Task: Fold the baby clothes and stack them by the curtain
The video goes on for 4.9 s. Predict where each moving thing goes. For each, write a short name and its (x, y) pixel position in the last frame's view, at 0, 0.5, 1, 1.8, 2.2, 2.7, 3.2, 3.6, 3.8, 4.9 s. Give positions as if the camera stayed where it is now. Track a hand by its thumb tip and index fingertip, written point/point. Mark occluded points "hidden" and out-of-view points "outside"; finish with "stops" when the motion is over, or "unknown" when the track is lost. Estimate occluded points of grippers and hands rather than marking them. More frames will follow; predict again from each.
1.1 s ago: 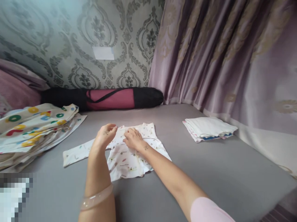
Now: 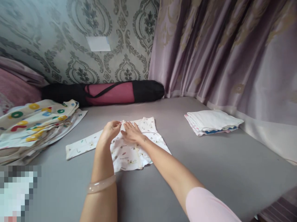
left hand: (121, 125)/(122, 124) (128, 133)/(133, 132) (129, 134)/(133, 134) (152, 136)/(155, 136) (141, 157)/(147, 151) (111, 153)/(111, 149) (112, 157)/(106, 166) (94, 151)/(90, 156) (74, 146)/(65, 150) (75, 140)/(73, 141)
right hand: (122, 131)/(124, 123) (136, 128)/(139, 121) (145, 124)/(149, 118) (163, 159)/(157, 147) (166, 146)/(160, 146) (144, 123)/(148, 117) (134, 125)/(137, 118) (121, 129)/(126, 122) (122, 130)/(127, 122) (109, 131)/(112, 124)

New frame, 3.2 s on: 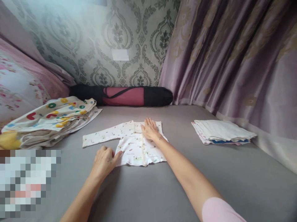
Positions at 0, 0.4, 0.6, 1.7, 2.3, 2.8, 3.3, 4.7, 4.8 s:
left hand: (120, 152)/(114, 159) (106, 143)/(101, 148) (90, 137)/(82, 140) (92, 132)/(90, 132) (92, 129)/(88, 131) (111, 116)/(107, 109) (140, 115)/(138, 112) (121, 127)/(122, 123) (126, 127)/(128, 123)
right hand: (142, 125)/(146, 120) (131, 128)/(135, 122) (131, 129)/(135, 123) (120, 129)/(123, 123) (120, 125)/(123, 120) (140, 122)/(137, 121) (154, 120)/(144, 123) (155, 125)/(152, 119) (149, 126)/(146, 120)

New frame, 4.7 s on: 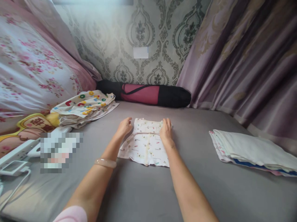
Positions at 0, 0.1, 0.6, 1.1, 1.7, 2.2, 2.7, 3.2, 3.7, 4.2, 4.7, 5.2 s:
left hand: (130, 123)/(133, 119) (135, 123)/(138, 120) (145, 128)/(142, 122) (145, 128)/(142, 122) (131, 139)/(131, 133) (127, 141)/(125, 143) (127, 143)/(123, 146) (126, 144)/(122, 148) (125, 146)/(120, 149) (124, 147)/(120, 148) (146, 166)/(143, 164) (147, 163)/(146, 166)
right hand: (164, 127)/(162, 120) (157, 127)/(156, 120) (149, 129)/(152, 123) (154, 129)/(160, 124) (158, 125)/(161, 121) (155, 126)/(157, 121) (136, 125)/(138, 120) (129, 126)/(133, 121) (132, 145)/(130, 144) (137, 180)/(130, 174) (149, 166)/(146, 162) (153, 150)/(150, 153)

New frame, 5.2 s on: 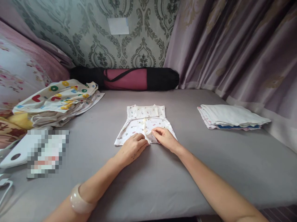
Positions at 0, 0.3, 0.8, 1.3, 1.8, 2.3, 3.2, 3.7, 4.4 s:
left hand: (148, 143)/(147, 146) (148, 142)/(149, 145) (145, 138)/(149, 131) (144, 138)/(144, 127) (139, 135)/(137, 125) (138, 135)/(136, 124) (125, 135)/(120, 139) (118, 143)/(126, 135) (123, 139)/(134, 139)
right hand: (152, 131)/(150, 134) (151, 131)/(148, 133) (152, 138)/(148, 139) (156, 134)/(155, 124) (152, 137)/(150, 125) (155, 135)/(155, 122) (174, 135)/(174, 137) (179, 140)/(168, 136) (179, 137)/(165, 135)

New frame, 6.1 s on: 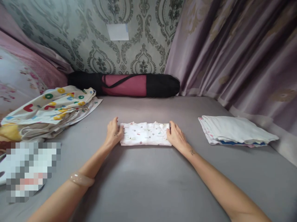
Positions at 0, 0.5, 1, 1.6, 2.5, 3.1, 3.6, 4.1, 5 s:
left hand: (121, 126)/(119, 117) (144, 135)/(144, 128) (145, 137)/(143, 127) (144, 136)/(142, 128) (138, 136)/(136, 126) (142, 131)/(141, 122) (145, 133)/(144, 126) (143, 131)/(140, 124) (139, 131)/(134, 123)
right hand: (170, 129)/(170, 123) (146, 137)/(144, 128) stops

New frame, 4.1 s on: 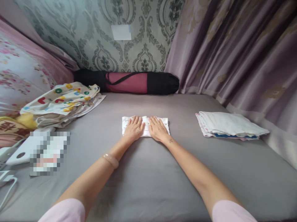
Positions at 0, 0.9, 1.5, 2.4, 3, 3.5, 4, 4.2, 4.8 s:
white patterned baby shirt: (146, 126) (146, 126) (146, 126) (146, 126) (146, 126) (146, 127) (146, 124) (150, 114) (148, 136)
left hand: (144, 124)/(141, 118) (139, 123)/(136, 118) (135, 124)/(131, 118) (142, 124)/(140, 118) (136, 121)/(134, 117) (132, 120)/(131, 119) (129, 116)/(129, 116) (128, 109)/(128, 108) (128, 138)/(136, 135)
right hand: (149, 125)/(149, 118) (153, 125)/(153, 118) (158, 125)/(158, 118) (146, 125)/(147, 118) (157, 123)/(157, 117) (162, 121)/(160, 119) (167, 117)/(166, 118) (173, 114)/(171, 114) (168, 139)/(161, 137)

